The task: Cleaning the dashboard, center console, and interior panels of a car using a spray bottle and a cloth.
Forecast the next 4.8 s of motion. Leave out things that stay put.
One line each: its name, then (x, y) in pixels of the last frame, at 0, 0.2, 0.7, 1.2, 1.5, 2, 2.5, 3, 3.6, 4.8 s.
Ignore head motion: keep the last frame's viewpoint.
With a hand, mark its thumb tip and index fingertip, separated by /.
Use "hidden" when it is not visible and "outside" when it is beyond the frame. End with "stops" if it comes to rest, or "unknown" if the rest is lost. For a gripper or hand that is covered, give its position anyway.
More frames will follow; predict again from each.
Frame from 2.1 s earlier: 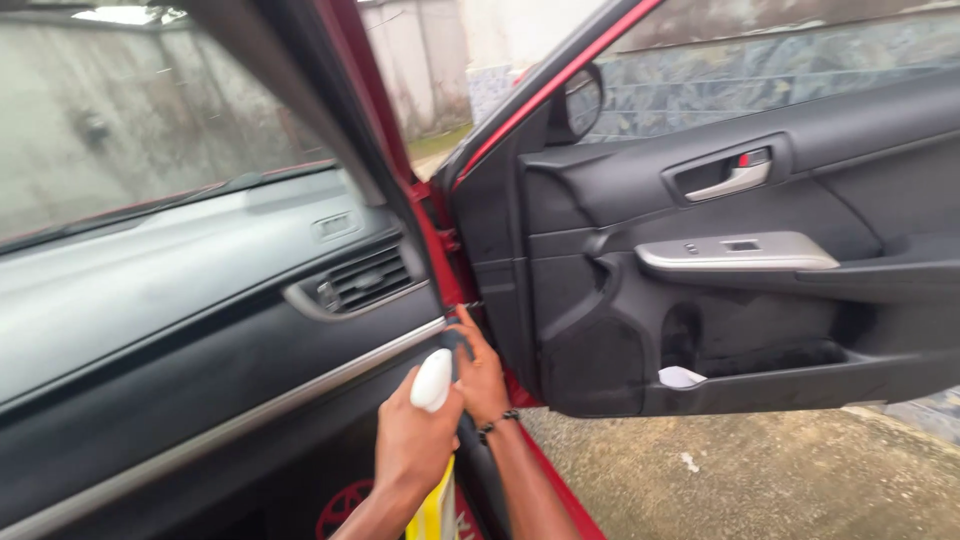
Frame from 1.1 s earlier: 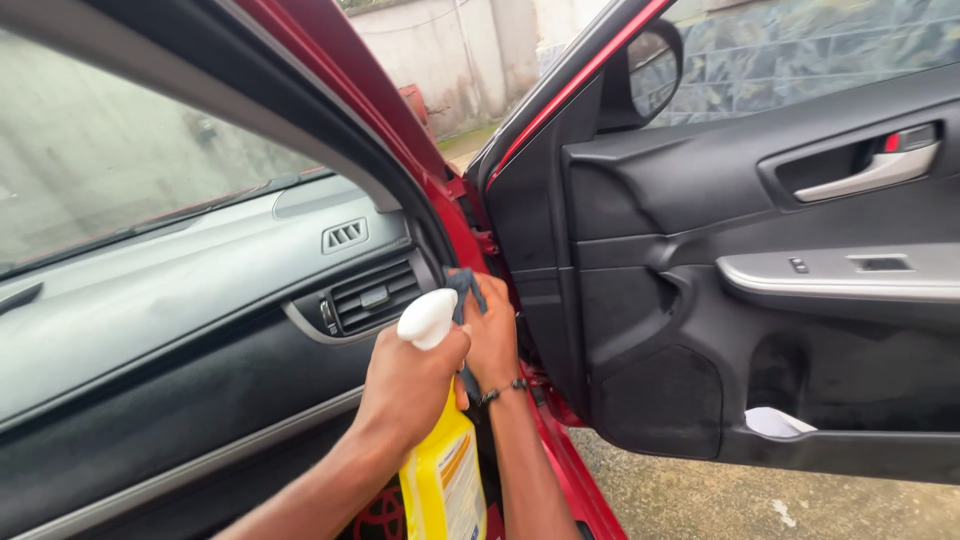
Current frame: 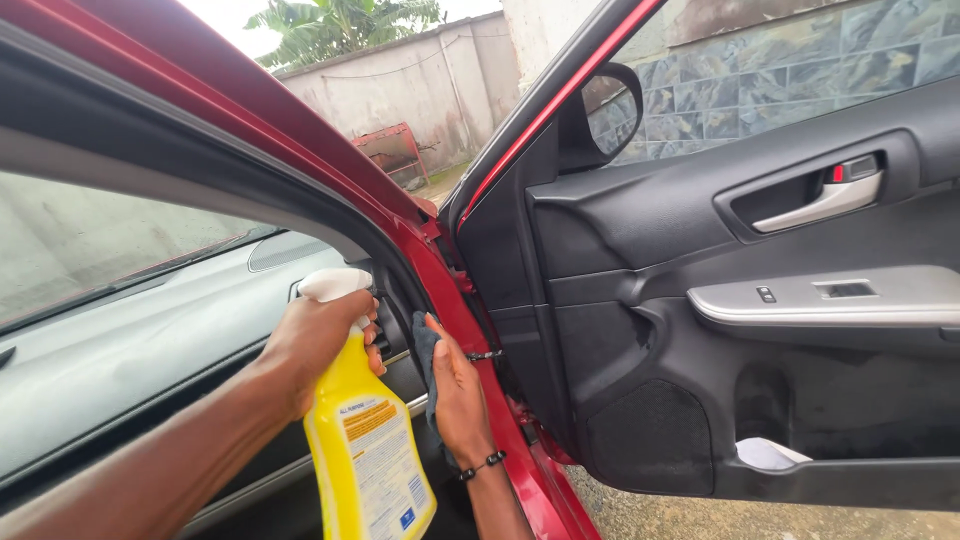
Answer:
yellow spray bottle: (357, 428) (354, 428) (351, 427) (346, 424) (347, 423) (361, 433) (376, 436) (381, 434) (383, 455) (523, 432)
dark grey cloth: (426, 357) (396, 307) (436, 368) (428, 348) (388, 303) (431, 385) (467, 418) (466, 388) (470, 407) (475, 211)
left hand: (375, 305)/(376, 318) (374, 311)/(375, 323) (371, 301)/(370, 320) (379, 300)/(371, 315) (375, 301)/(379, 309) (391, 309)/(394, 320) (414, 318)/(412, 332) (418, 320)/(413, 337) (413, 341)/(409, 359) (521, 329)/(513, 328)
right hand: (442, 340)/(429, 318) (419, 296)/(406, 280) (448, 345)/(431, 329) (447, 311)/(427, 295) (404, 271)/(395, 260) (442, 330)/(430, 305) (469, 383)/(454, 358) (464, 359)/(459, 327) (473, 364)/(453, 345) (486, 248)/(470, 209)

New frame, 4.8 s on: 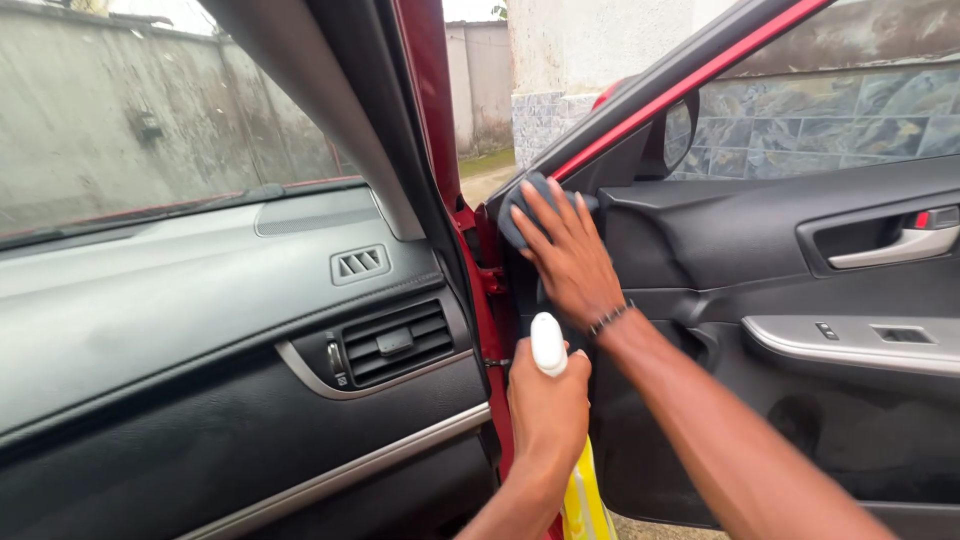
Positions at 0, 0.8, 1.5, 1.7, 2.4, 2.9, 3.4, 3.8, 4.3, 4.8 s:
yellow spray bottle: (579, 472) (566, 492) (572, 515) (564, 529) outside outside outside outside outside outside
dark grey cloth: (525, 213) (531, 295) (559, 236) (538, 297) (547, 344) (481, 404) (483, 472) (479, 456) (470, 427) (465, 459)
left hand: (580, 353)/(563, 350) (561, 371)/(546, 365) (564, 388)/(549, 381) (563, 406)/(548, 399) (556, 454)/(543, 451) (472, 472)/(467, 475) (474, 445)/(468, 453) (478, 452)/(472, 456) (495, 441)/(487, 448) (489, 437)/(480, 446)
right hand: (530, 256)/(522, 210) (540, 328)/(514, 310) (574, 270)/(543, 231) (568, 341)/(533, 307) (548, 340)/(540, 302) (471, 446)/(479, 392) (500, 476)/(485, 453) (498, 437)/(478, 420) (498, 386)/(462, 372) (486, 428)/(468, 419)

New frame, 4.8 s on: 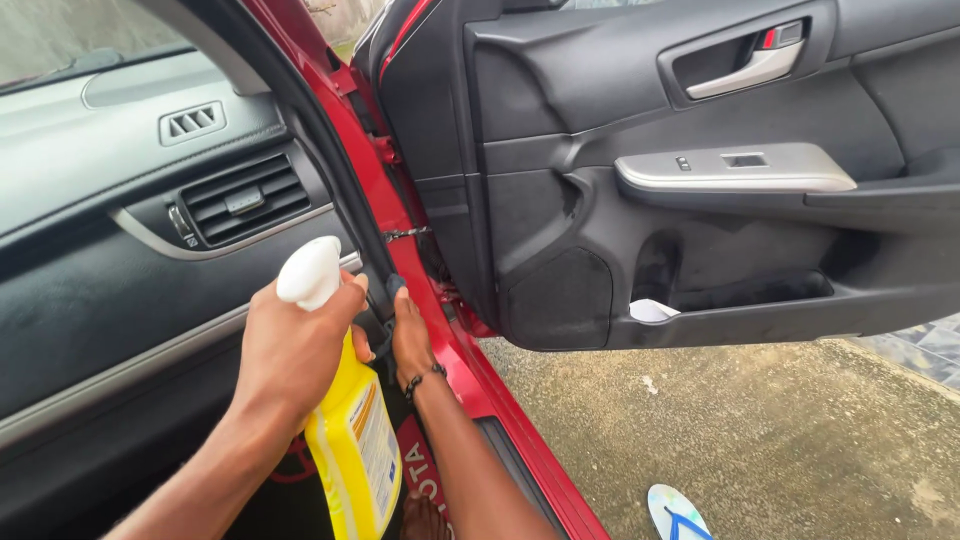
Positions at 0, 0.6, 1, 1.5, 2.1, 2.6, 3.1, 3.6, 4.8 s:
yellow spray bottle: (348, 413) (319, 422) (310, 446) outside outside (409, 538) outside outside outside
dark grey cloth: (389, 322) (378, 344) (401, 366) (400, 342) (414, 417) (438, 485) (452, 474) (446, 471) (311, 439)
left hand: (363, 283)/(357, 295) (332, 297)/(327, 307) (326, 307)/(321, 317) (305, 386)/(297, 392) (384, 463)/(358, 425) (416, 476)/(391, 446) (439, 493)/(411, 461) (435, 517)/(393, 473) (194, 414)/(259, 364)
right hand: (403, 290)/(388, 287) (404, 289)/(369, 303) (422, 282)/(412, 327) (436, 268)/(411, 303) (451, 369)/(411, 384) (448, 421)/(446, 457) (459, 437)/(460, 476) (461, 436)/(463, 476) (273, 393)/(336, 355)

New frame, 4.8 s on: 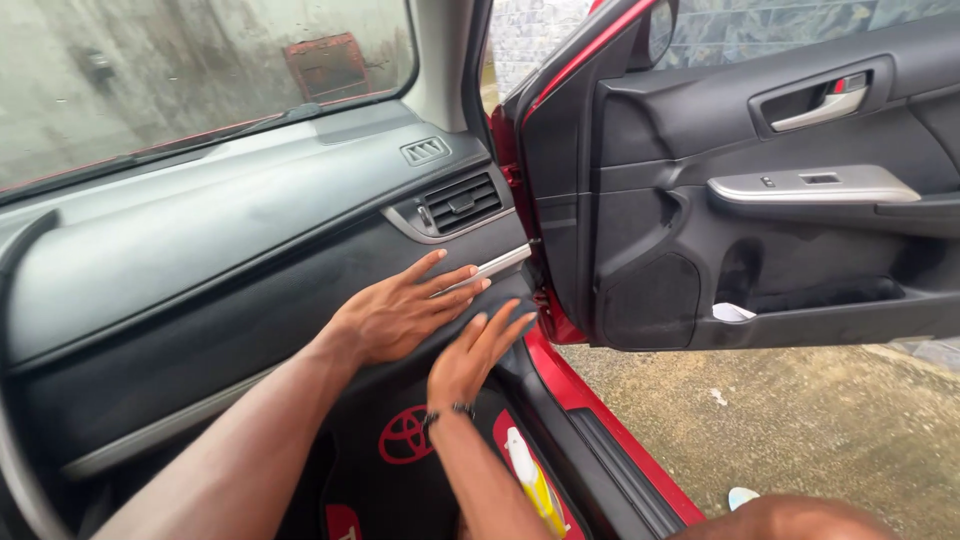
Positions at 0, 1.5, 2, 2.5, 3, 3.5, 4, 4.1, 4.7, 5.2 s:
dark grey cloth: (502, 353) (454, 386) (438, 386) (486, 368) (521, 297) (500, 299) (476, 319) (471, 327) (504, 303) (469, 365)
left hand: (435, 325)/(474, 296) (454, 350)/(483, 291) (452, 345)/(474, 292) (444, 319)/(481, 280) (436, 316)/(474, 278) (433, 313)/(476, 276) (436, 317)/(476, 277) (437, 315)/(476, 277) (443, 337)/(470, 299) (436, 352)/(459, 319)
right hand: (483, 315)/(516, 298) (517, 346)/(493, 318) (496, 343)/(498, 319) (451, 316)/(474, 287) (500, 281)/(545, 270) (479, 290)/(500, 280) (453, 303)/(505, 287) (469, 293)/(521, 277) (475, 299)/(517, 286) (492, 322)/(486, 319)

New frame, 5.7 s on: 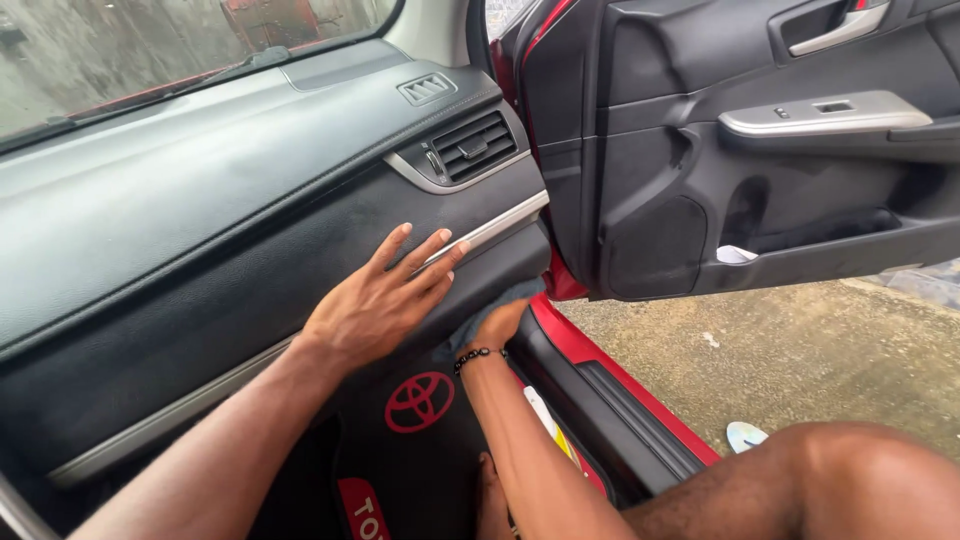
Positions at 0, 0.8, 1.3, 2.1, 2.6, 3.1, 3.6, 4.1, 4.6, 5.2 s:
dark grey cloth: (487, 315) (441, 348) (435, 338) (406, 343) (395, 350) (427, 344) (405, 358) (406, 362) (499, 290) (477, 278)
left hand: (422, 309)/(453, 268) (418, 308)/(440, 273) (408, 309)/(431, 273) (409, 295)/(426, 267) (399, 314)/(421, 283) (402, 306)/(423, 276) (392, 313)/(415, 283) (397, 312)/(418, 283) (400, 315)/(418, 284) (410, 306)/(442, 263)
right hand: (529, 281)/(497, 251) (473, 299)/(452, 266) (465, 293)/(440, 266) (428, 332)/(401, 311) (428, 332)/(400, 312) (425, 345)/(398, 315) (424, 338)/(406, 321) (426, 338)/(407, 324) (506, 279)/(500, 263) (451, 282)/(485, 254)

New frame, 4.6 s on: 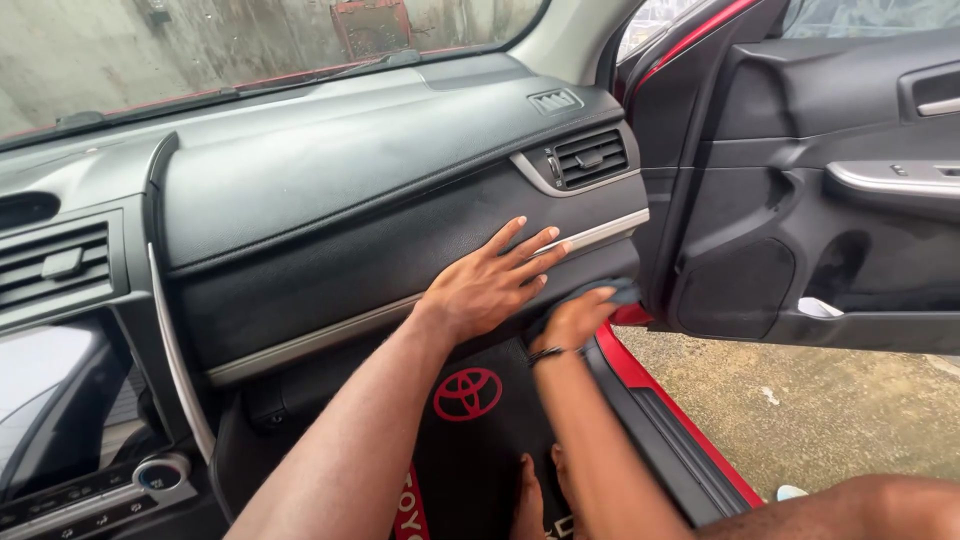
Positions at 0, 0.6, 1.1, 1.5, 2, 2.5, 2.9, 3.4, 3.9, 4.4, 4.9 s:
dark grey cloth: (597, 297) (591, 279) (591, 302) (524, 315) (466, 353) (367, 382) (412, 375) (384, 353) (342, 397) (340, 367) (328, 375)
left hand: (522, 299)/(539, 275) (533, 292)/(569, 259) (532, 298)/(573, 256) (500, 367)/(495, 340) (458, 343)/(465, 345) (367, 352)/(362, 395) (375, 401)/(386, 378) (349, 390)/(369, 387) (323, 402)/(335, 376) (300, 408)/(327, 399) (309, 408)/(323, 396)
right hand: (610, 287)/(600, 272) (567, 278)/(600, 259) (540, 291)/(566, 262) (487, 358)/(491, 309) (527, 356)/(493, 333) (514, 358)/(483, 345) (502, 352)/(468, 337) (496, 368)/(462, 358) (473, 381)/(438, 372) (444, 391)/(389, 364) (434, 402)/(400, 375)

